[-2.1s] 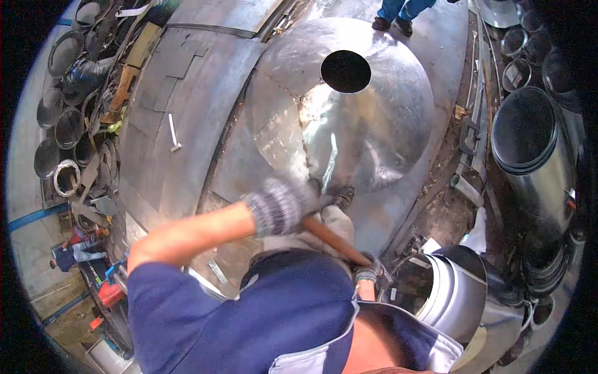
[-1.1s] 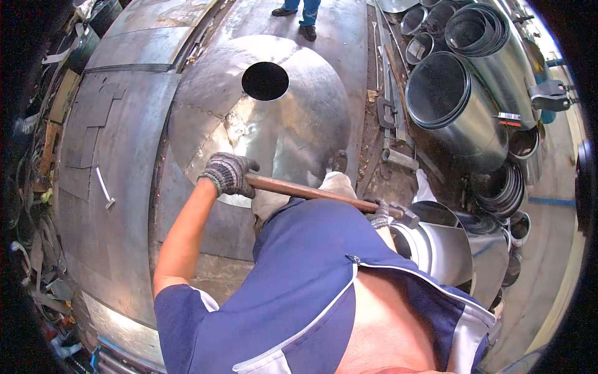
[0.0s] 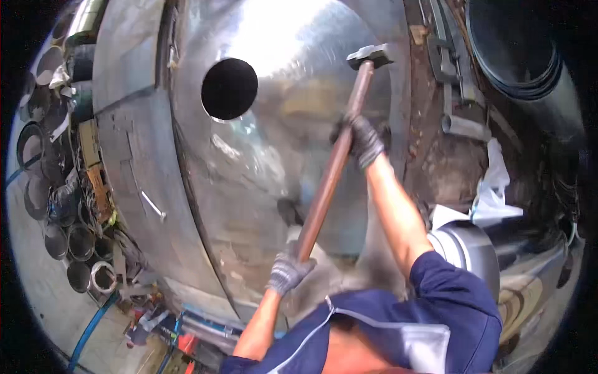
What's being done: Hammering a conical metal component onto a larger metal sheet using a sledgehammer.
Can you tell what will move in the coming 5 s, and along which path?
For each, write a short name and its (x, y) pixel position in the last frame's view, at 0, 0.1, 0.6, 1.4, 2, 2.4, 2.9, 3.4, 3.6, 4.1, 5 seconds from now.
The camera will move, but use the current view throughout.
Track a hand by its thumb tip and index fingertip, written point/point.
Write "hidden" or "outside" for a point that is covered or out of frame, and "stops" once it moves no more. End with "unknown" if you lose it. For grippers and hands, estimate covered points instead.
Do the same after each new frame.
long-handled sledgehammer: (339, 157) (352, 197) (500, 155) (397, 220) (438, 153) (363, 218) (440, 263) (337, 186) (347, 261) (456, 300) (388, 146)
left hand: (313, 260)/(298, 247) (310, 294)/(292, 274) (405, 176)/(404, 154) (324, 265)/(319, 246) (359, 180)/(358, 160) (301, 258)/(295, 243) (370, 236)/(377, 220) (288, 228)/(284, 214) (288, 280)/(288, 268) (358, 243)/(368, 222) (366, 252)/(351, 238)
right hand: (344, 114)/(344, 120) (376, 128)/(375, 136) (547, 140)/(536, 137) (446, 180)/(439, 186) (450, 144)/(451, 141) (403, 184)/(395, 187) (494, 280)/(491, 271) (342, 172)/(342, 172) (384, 237)/(379, 232) (502, 328)/(502, 311) (384, 95)/(384, 102)

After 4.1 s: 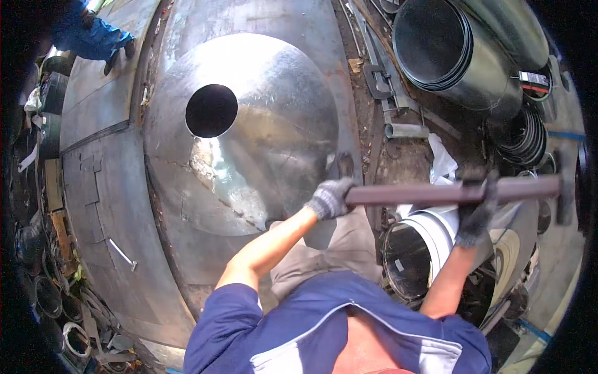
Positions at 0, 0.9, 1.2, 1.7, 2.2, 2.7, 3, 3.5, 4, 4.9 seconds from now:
long-handled sledgehammer: (448, 194) (352, 135) (397, 111) (314, 38) (370, 182) (411, 74) (306, 69) (341, 200) (408, 47) (384, 192)
left hand: (353, 205)/(356, 186) (360, 219)/(342, 215) (358, 189)/(350, 182) (325, 93)/(316, 92) (365, 236)/(350, 237) (370, 137)/(363, 127) (315, 127)/(301, 122) (342, 276)/(328, 272) (366, 101)/(361, 89) (348, 235)/(341, 226)
right hand: (492, 177)/(483, 172) (342, 101)/(342, 108) (403, 77)/(398, 81) (305, 48)/(307, 52) (368, 149)/(370, 155) (425, 49)/(417, 50) (297, 63)/(300, 69) (332, 163)/(335, 170) (414, 26)/(406, 27) (397, 164)/(395, 171)

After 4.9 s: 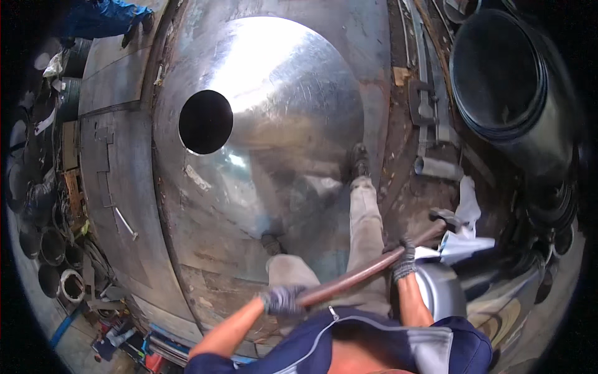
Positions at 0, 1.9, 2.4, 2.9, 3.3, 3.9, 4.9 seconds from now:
long-handled sledgehammer: (374, 267) (390, 156) (334, 305) (441, 267) (335, 233) (337, 340) (331, 301)
left hand: (312, 308)/(312, 290) (346, 206)/(341, 190) (273, 320)/(274, 305) (354, 260)/(366, 238) (293, 276)/(288, 262) outside/(292, 366) (226, 325)/(225, 318)
right hand: (405, 233)/(399, 239) (374, 161)/(375, 162) (392, 279)/(386, 280) (498, 260)/(489, 256) (337, 222)/(333, 223) (365, 295)/(356, 301) (341, 297)/(338, 298)

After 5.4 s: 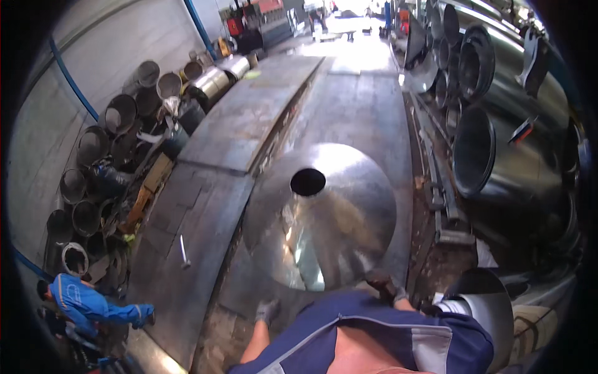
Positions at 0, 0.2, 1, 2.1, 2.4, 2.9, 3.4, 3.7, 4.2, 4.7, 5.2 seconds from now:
long-handled sledgehammer: (383, 285) (394, 301) (410, 290) (422, 294) (407, 300) (367, 275) (319, 267) (313, 298) (338, 324) (340, 320) (345, 300)
left hand: (277, 297)/(279, 299) (286, 299)/(284, 297) (315, 321)/(315, 323) (284, 312)/(284, 314) (325, 288)/(325, 270) (367, 272)/(367, 256) (340, 249)/(335, 246) (313, 268)/(309, 270) (331, 327)/(337, 338) (336, 324)/(337, 339) (341, 296)/(333, 311)
right hand: (390, 281)/(387, 285) (394, 281)/(391, 285) (399, 271)/(397, 278) (399, 271)/(396, 279) (392, 268)/(388, 277) (362, 250)/(355, 264) (443, 239)/(441, 248) (458, 217)/(458, 219) (419, 204)/(421, 209) (396, 193)/(400, 196) (412, 162)/(417, 165)

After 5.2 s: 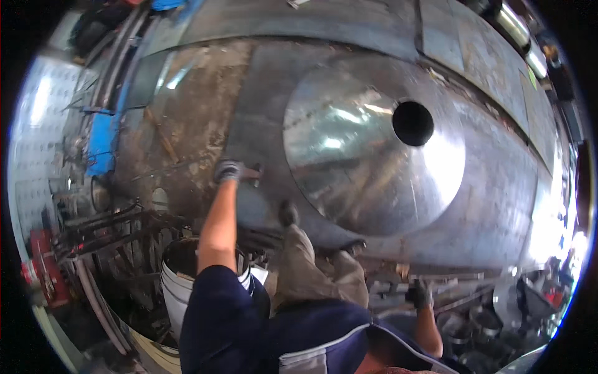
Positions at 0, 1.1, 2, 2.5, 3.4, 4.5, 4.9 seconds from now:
long-handled sledgehammer: (245, 173) (223, 177) (218, 179) (221, 180) (229, 175) (253, 177) (253, 185)
shiny sheet-metal cone with a hole: (379, 140) (379, 140) (377, 147) (377, 140) (370, 159) stops
left hand: (248, 169)/(233, 161) (183, 171)/(177, 163) (169, 169)/(167, 161) (164, 173)/(162, 163) (189, 167)/(183, 157) (229, 168)/(223, 167) (246, 176)/(236, 175)
right hand: (417, 276)/(412, 282) (384, 148)/(393, 142) (383, 143)/(393, 147) (380, 143)/(390, 148) (370, 165)/(380, 173) (368, 165)/(377, 175) (380, 234)/(383, 235)

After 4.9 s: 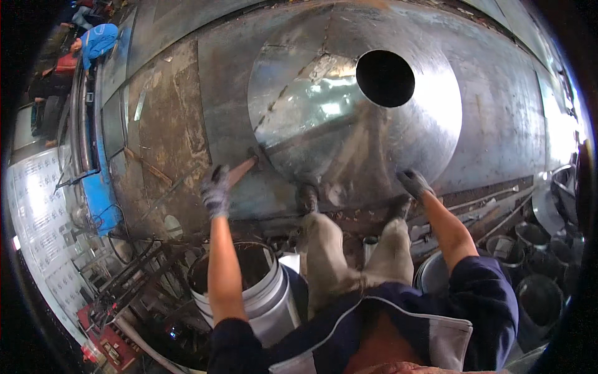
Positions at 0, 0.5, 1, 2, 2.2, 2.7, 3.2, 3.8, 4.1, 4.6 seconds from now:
long-handled sledgehammer: (235, 174) (238, 175) (249, 191) (237, 185) (233, 184) (234, 172) (234, 173) (231, 175) (227, 174) (230, 168)
left hand: (224, 168)/(215, 171) (243, 177)/(231, 165) (244, 204)/(236, 208) (235, 180)/(233, 180) (219, 177)/(219, 182) (220, 159)/(224, 165) (227, 172)/(225, 178) (219, 166)/(219, 175) (223, 165)/(220, 170) (221, 152)/(223, 163)
right hand: (399, 175)/(403, 175) (410, 290)/(406, 292) (451, 282)/(447, 280) (399, 302)/(393, 302) (401, 299)/(395, 297) (369, 311)/(362, 310) (374, 306)/(369, 302) (373, 304)/(370, 303) (384, 300)/(379, 297) (370, 301)/(363, 300)

